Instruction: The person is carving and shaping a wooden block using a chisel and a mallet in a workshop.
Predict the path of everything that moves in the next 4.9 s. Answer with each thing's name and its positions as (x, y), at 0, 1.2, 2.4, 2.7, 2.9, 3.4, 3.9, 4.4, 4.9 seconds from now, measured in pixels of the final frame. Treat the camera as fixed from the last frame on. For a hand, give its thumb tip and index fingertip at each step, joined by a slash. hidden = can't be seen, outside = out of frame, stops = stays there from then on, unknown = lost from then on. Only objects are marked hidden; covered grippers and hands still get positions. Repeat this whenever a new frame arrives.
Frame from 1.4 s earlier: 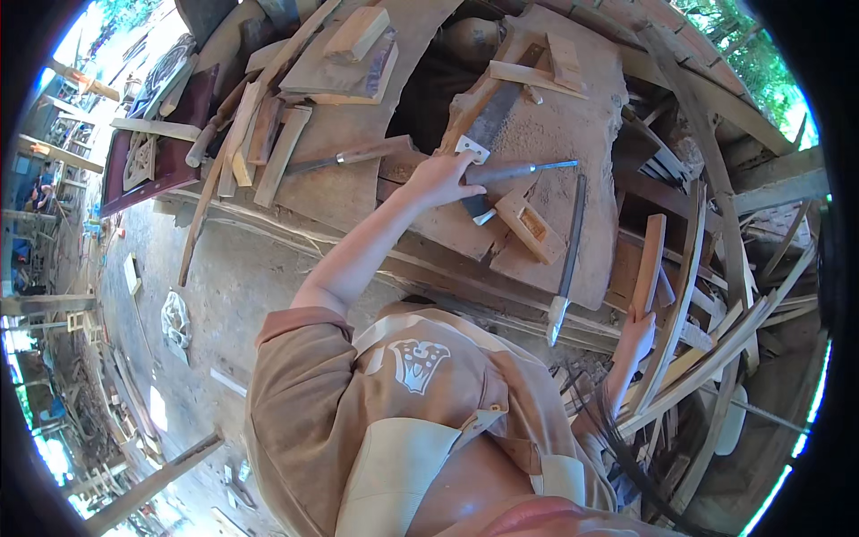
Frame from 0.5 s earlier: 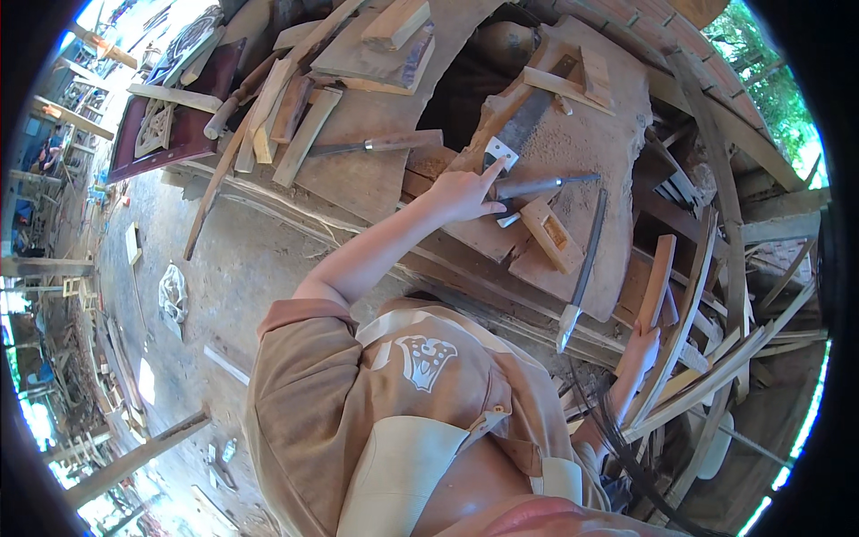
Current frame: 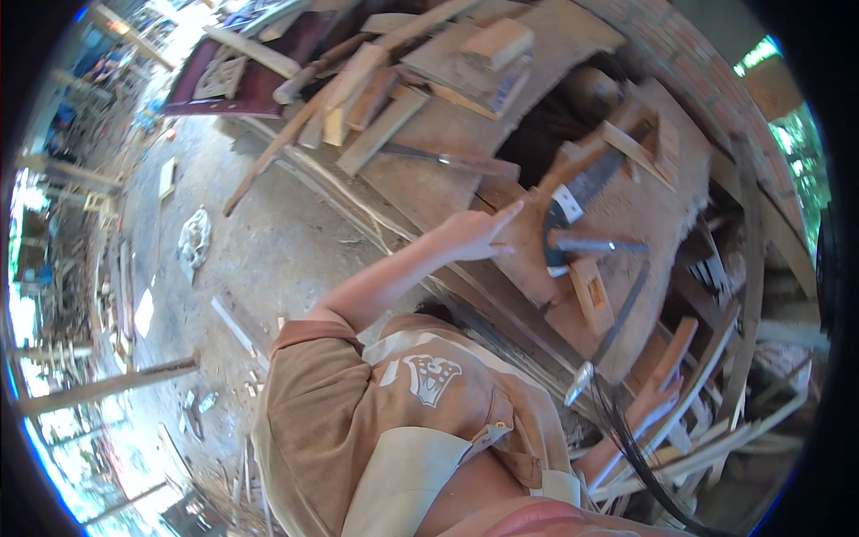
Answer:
short reddish-brown wooden block: (498, 44) (520, 57) (496, 55) (488, 57) (490, 62) (494, 73) (493, 83) (489, 79) (488, 77)
left hand: (509, 252)/(518, 203) (405, 142)/(409, 122) (469, 114)/(474, 68) (481, 94)/(478, 42) (490, 103)/(487, 56) (494, 108)/(478, 57) (498, 117)/(467, 87) stops
right hand: (662, 372)/(682, 375) (517, 58)/(561, 66) (466, 68)/(512, 57) (494, 51)/(530, 56) (516, 42)/(536, 57) (511, 54)/(527, 66) (506, 59)/(527, 68) stops

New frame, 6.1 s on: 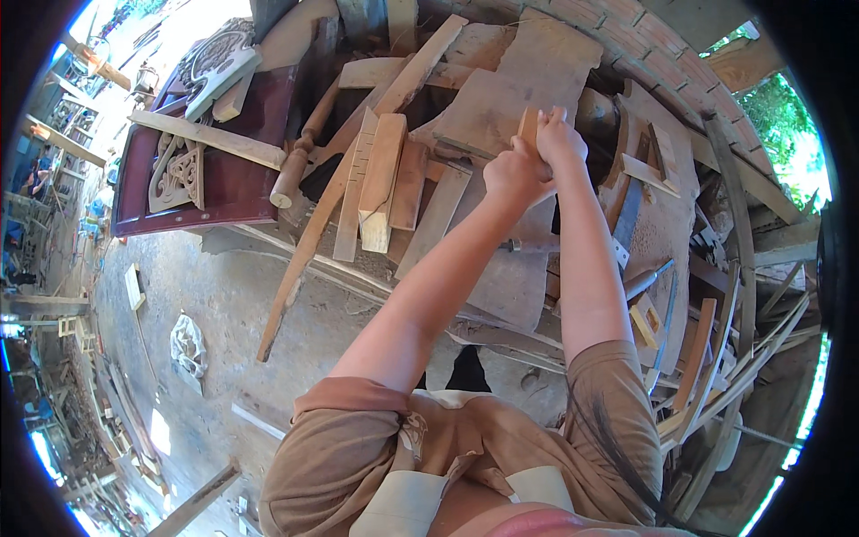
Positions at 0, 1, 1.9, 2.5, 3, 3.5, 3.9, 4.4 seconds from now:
short reddish-brown wooden block: (534, 138) (540, 117) (528, 127) (518, 105) (519, 82) (502, 130) (506, 107) (505, 72)
left hand: (561, 182)/(514, 154) (566, 154)/(523, 132) (558, 166)/(510, 145) (546, 133)/(503, 118) (548, 104)/(504, 93) (527, 167)/(480, 143) (534, 140)/(487, 118) (537, 97)/(488, 87)
right hand: (544, 113)/(557, 120) (551, 96)/(560, 104) (539, 104)/(548, 109) (532, 84)/(540, 92) (531, 62)/(539, 70) (517, 106)/(528, 111) (521, 86)/(531, 91) (518, 56)/(527, 64)

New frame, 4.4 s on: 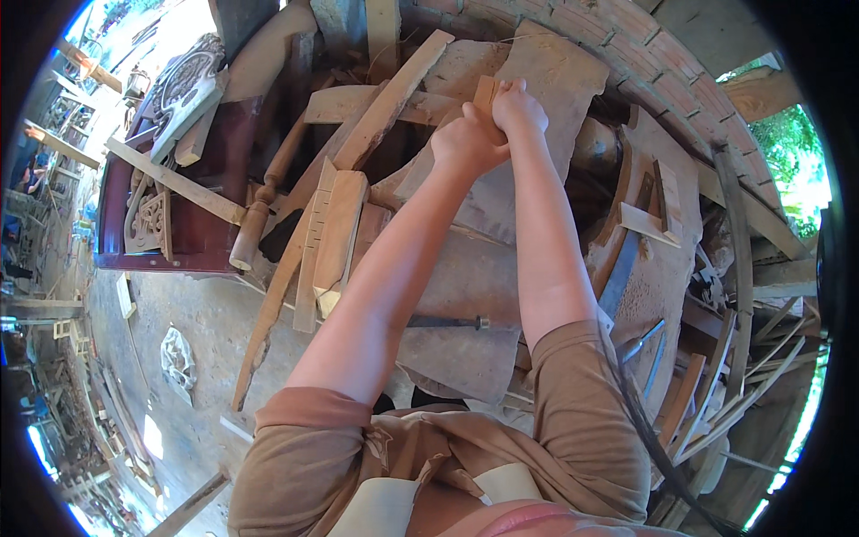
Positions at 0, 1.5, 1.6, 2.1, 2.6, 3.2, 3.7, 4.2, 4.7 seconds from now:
short reddish-brown wooden block: (489, 106) (452, 121) (442, 138) (445, 153) (474, 101) (478, 181) (496, 134) (506, 129) (509, 184)
left hand: (523, 142)/(466, 126) (482, 163)/(429, 141) (471, 184)/(420, 159) (468, 203)/(418, 168) (504, 138)/(449, 116) (502, 239)/(451, 203) (521, 177)/(470, 147) (534, 173)/(481, 142) (533, 237)/(482, 203)
right hand: (506, 85)/(516, 92) (474, 97)/(487, 102) (466, 113)/(480, 119) (472, 125)/(484, 133) (494, 81)/(505, 89) (505, 152)/(518, 157) (518, 109)/(529, 117) (528, 106)/(538, 113) (534, 156)/(543, 162)

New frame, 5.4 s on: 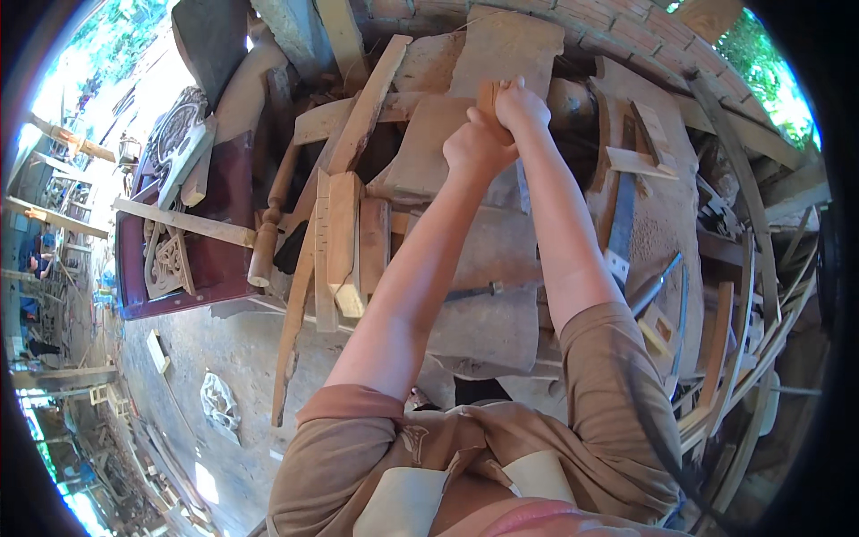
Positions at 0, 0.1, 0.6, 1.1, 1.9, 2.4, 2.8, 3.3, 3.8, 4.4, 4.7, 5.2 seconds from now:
short reddish-brown wooden block: (493, 109) (498, 127) (513, 159) (503, 90) (481, 156) (472, 88) (470, 124) (463, 145) (456, 85) (444, 159) (441, 145) (431, 84)
left hand: (529, 138)/(476, 127) (535, 162)/(481, 149) (548, 201)/(496, 182) (537, 117)/(489, 108) (516, 199)/(460, 177) (509, 114)/(455, 105) (507, 159)/(452, 143) (500, 185)/(445, 166) (491, 115)/(436, 103) (476, 204)/(423, 180) (474, 185)/(420, 165) (465, 106)/(410, 99)
right hand: (506, 82)/(516, 89) (512, 99)/(522, 105) (530, 129)/(539, 134) (517, 65)/(525, 72) (499, 123)/(508, 126) (488, 64)/(498, 69) (490, 95)/(499, 99) (485, 114)/(494, 120) (473, 65)/(482, 70) (465, 128)/(478, 131) (461, 113)/(474, 118) (447, 63)/(460, 64)

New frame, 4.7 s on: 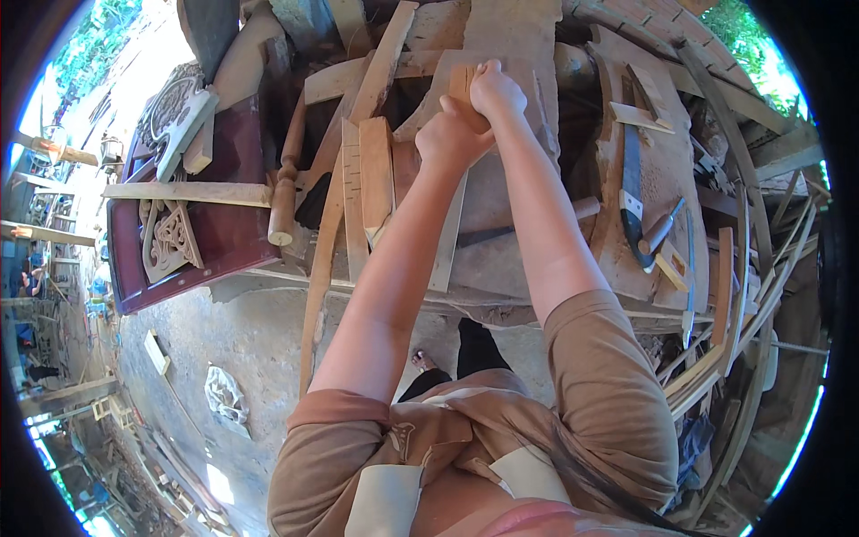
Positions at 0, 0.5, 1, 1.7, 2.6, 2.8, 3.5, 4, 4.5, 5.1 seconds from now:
short reddish-brown wooden block: (464, 95) (446, 43) (451, 87) (451, 50) (470, 102) (469, 92) (475, 58) (487, 98) (482, 45) (503, 101)
left hand: (504, 128)/(446, 113) (484, 61)/(427, 56) (488, 119)/(431, 105) (482, 73)/(432, 67) (505, 140)/(451, 124) (506, 124)/(452, 112) (513, 78)/(460, 72) (525, 129)/(471, 117) (522, 66)/(470, 59) (540, 135)/(485, 120)
right hand: (481, 67)/(490, 73) (460, 25)/(470, 27) (469, 63)/(480, 66) (463, 28)/(473, 34) (489, 76)/(499, 82) (490, 65)/(498, 72) (492, 34)/(500, 40) (507, 70)/(513, 76) (498, 26)/(507, 32) (522, 74)/(527, 80)

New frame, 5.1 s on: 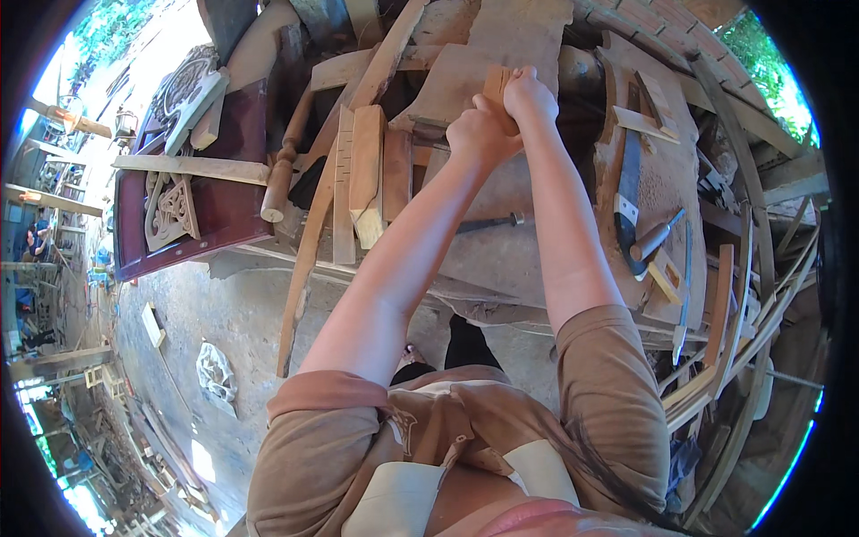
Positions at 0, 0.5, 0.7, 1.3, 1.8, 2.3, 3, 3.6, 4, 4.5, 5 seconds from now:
short reddish-brown wooden block: (499, 97) (511, 60) (503, 47) (521, 110) (524, 66) (519, 63) (512, 79) (497, 59) (487, 101) (481, 37) (474, 71)
left hand: (532, 131)/(480, 113) (543, 87)/(491, 74) (539, 70)/(488, 59) (555, 152)/(500, 128) (555, 95)/(505, 80) (552, 91)/(502, 76) (545, 107)/(496, 95) (533, 84)/(483, 75) (525, 136)/(470, 119) (514, 66)/(463, 52) (508, 103)/(455, 87)
right hand: (520, 71)/(527, 78) (526, 39)/(535, 46) (521, 28)/(530, 34) (541, 85)/(549, 91) (540, 48)/(548, 52) (535, 43)/(544, 48) (531, 55)/(538, 63) (515, 36)/(523, 43) (509, 74)/(517, 81) unknown

